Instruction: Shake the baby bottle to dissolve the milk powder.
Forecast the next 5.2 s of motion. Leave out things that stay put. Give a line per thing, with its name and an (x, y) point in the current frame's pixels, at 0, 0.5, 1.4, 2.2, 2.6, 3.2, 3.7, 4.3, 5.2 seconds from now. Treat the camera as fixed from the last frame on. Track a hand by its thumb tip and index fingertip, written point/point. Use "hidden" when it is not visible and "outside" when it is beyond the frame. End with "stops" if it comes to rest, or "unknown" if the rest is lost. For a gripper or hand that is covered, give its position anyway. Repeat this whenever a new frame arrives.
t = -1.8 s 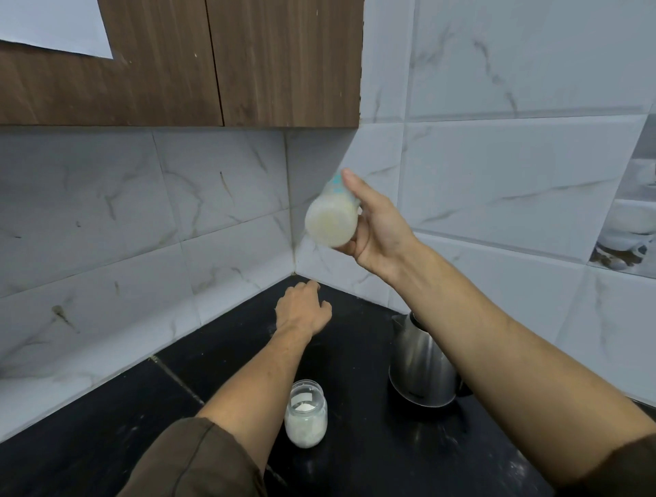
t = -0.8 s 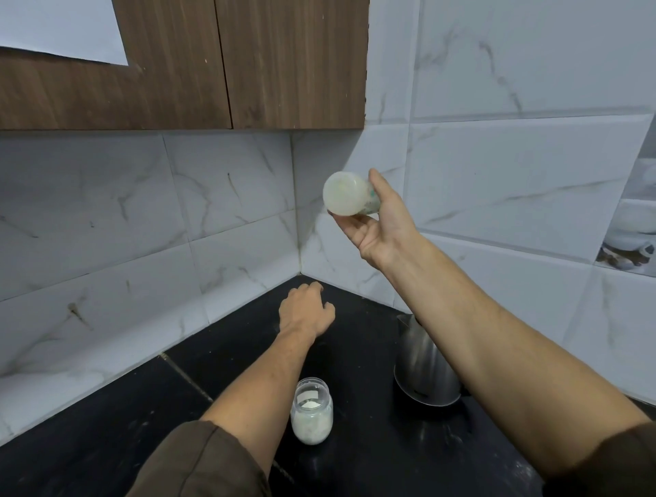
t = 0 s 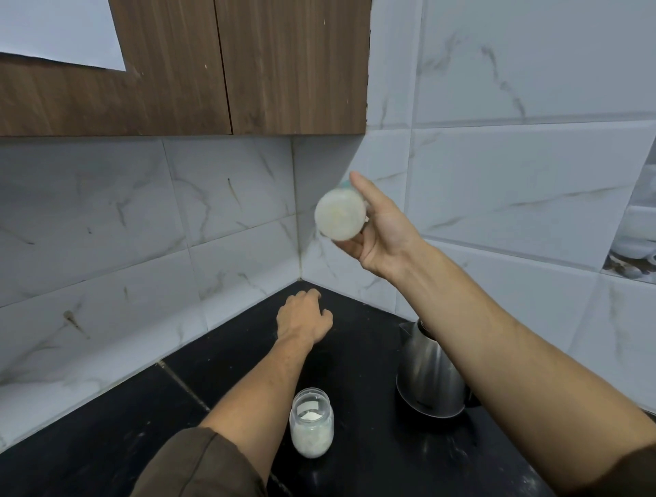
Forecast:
baby bottle with teal collar: (342, 211) (339, 209) (353, 200) (340, 218) (333, 212) (394, 178) (346, 191) (384, 177) (339, 191)
right hand: (348, 178)/(340, 198) (340, 181)/(343, 187) (358, 174)/(354, 189) (336, 184)/(328, 206) (338, 177)/(333, 195) (398, 156)/(409, 164) (361, 161)/(370, 165) (392, 152)/(400, 169) (351, 158)/(359, 165)

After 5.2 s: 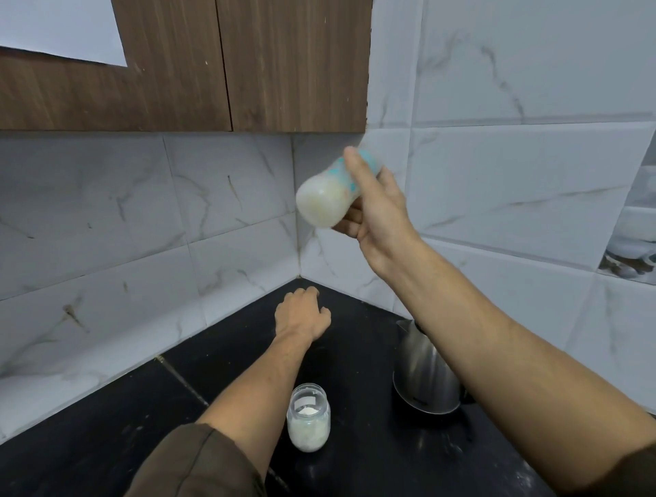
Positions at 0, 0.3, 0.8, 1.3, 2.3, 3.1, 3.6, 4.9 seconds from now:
baby bottle with teal collar: (337, 189) (333, 193) (342, 191) (347, 193) (355, 184) (335, 199) (329, 189) (371, 180)
right hand: (350, 156)/(358, 164) (348, 160)/(351, 169) (362, 160)/(353, 181) (355, 166)/(346, 189) (360, 157)/(355, 178) (342, 169)/(337, 190) (333, 162)/(353, 156) (379, 154)/(389, 171)

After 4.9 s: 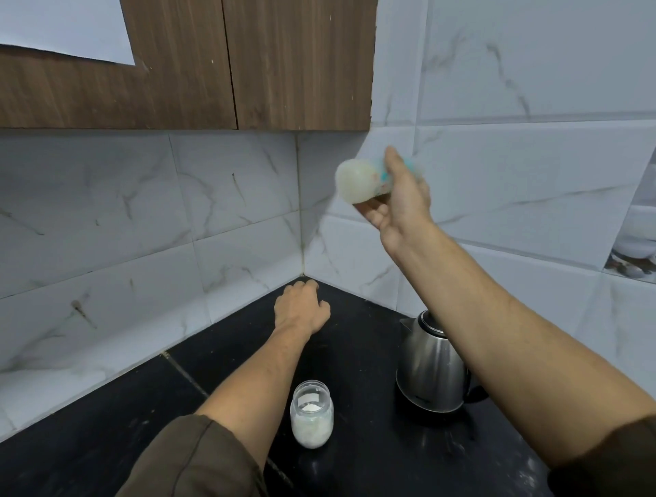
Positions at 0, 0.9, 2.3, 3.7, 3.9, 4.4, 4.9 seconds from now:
baby bottle with teal collar: (374, 177) (360, 177) (356, 190) (376, 170) (352, 187) (384, 173) (350, 200)
right hand: (383, 151)/(393, 168) (363, 156)/(359, 175) (349, 169)/(346, 190) (380, 147)/(377, 165) (366, 150)/(361, 165) (393, 146)/(389, 164) (355, 167)/(358, 181)

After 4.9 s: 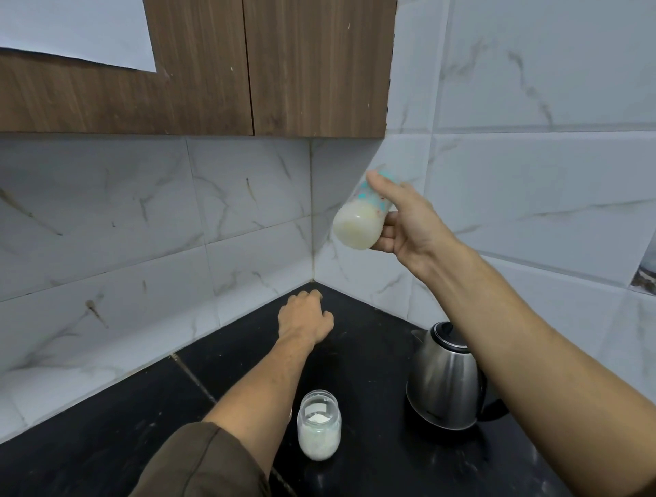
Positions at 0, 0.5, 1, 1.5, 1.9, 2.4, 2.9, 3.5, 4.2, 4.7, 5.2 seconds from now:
baby bottle with teal collar: (366, 210) (367, 233) (378, 208) (373, 199) (374, 197) (405, 193) (352, 224) (412, 188) (396, 181) (367, 201) (372, 223)
right hand: (373, 178)/(374, 191) (366, 207)/(366, 224) (368, 188)/(393, 177) (368, 178)/(402, 163) (379, 167)/(405, 165) (397, 170)/(410, 180) (350, 195)/(363, 193) (416, 163)/(429, 176) (402, 154)/(393, 171) (378, 169)/(374, 175) (365, 209)/(386, 191)

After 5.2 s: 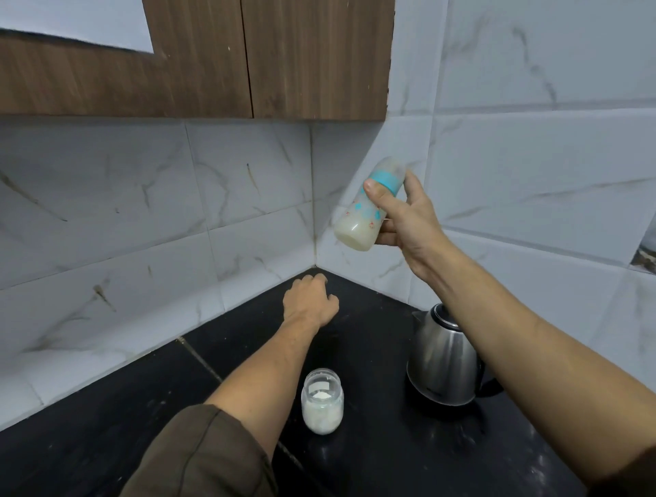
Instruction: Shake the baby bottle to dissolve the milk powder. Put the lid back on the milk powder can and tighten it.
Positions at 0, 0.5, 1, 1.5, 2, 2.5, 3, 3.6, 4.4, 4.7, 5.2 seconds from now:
baby bottle with teal collar: (371, 205) (374, 301) (388, 367) (392, 395) (394, 397) (389, 392) stops
round lavender lid: (286, 394) (286, 394) (286, 394) (286, 394) (286, 394) (286, 394) (286, 394) (267, 392) (309, 345) (314, 367) (315, 387)
left hand: (330, 295)/(323, 280) (358, 333)/(352, 307) (387, 394)/(380, 367) (383, 419)/(379, 394) (366, 388)/(370, 359) (293, 341)/(297, 328) (250, 355)/(253, 342) (253, 358)/(253, 342) (299, 385)/(294, 357) (324, 415)/(307, 380) (319, 418)/(306, 396)
right hand: (364, 190)/(385, 173) (356, 297)/(379, 286) (375, 376)/(394, 353) (381, 408)/(399, 382) (372, 397)/(405, 353) (308, 341)/(317, 326) (274, 397)/(274, 374) (274, 409)/(266, 381) (299, 353)/(323, 341) (304, 375)/(326, 366) (305, 401)/(324, 385)

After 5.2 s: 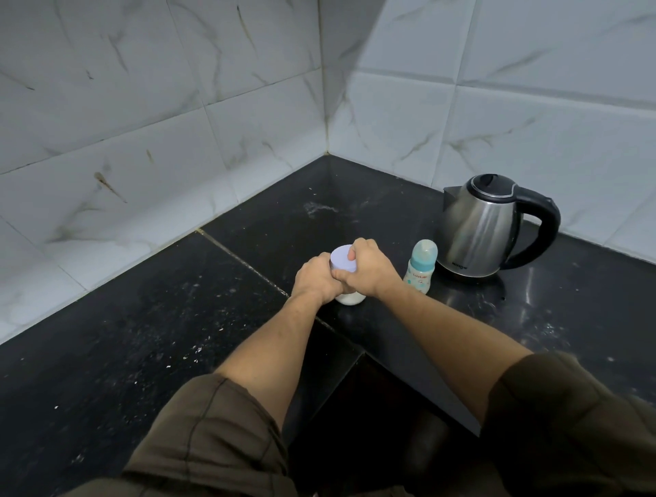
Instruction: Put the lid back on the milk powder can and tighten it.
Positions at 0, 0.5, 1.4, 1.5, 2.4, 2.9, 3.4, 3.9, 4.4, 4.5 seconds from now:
right hand: (334, 274)/(352, 259) (332, 272)/(352, 245) (340, 276)/(344, 247) (343, 274)/(345, 250) (330, 269)/(352, 250) (330, 268)/(356, 256) (329, 253)/(357, 248) (333, 247)/(365, 250) (332, 260)/(355, 247) (339, 275)/(346, 252)

